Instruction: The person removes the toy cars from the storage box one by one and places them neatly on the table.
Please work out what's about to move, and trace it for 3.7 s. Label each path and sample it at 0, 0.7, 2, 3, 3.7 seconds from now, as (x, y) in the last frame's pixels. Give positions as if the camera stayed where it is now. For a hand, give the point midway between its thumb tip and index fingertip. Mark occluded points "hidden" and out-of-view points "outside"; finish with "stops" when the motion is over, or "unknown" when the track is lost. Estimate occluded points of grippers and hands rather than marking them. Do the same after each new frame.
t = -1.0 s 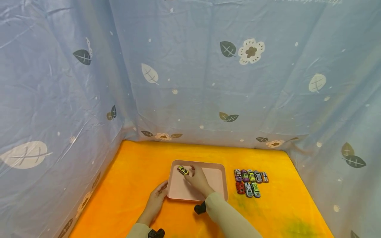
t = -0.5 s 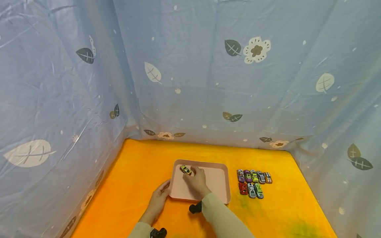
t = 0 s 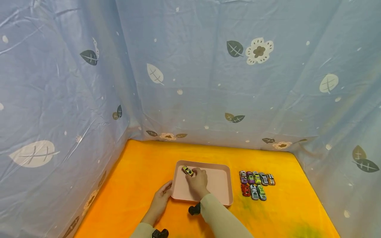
yellow and black toy car: (188, 171) (189, 175) (237, 173) (270, 190) (271, 191)
right hand: (190, 175) (192, 179) (239, 177) (274, 193) (275, 195)

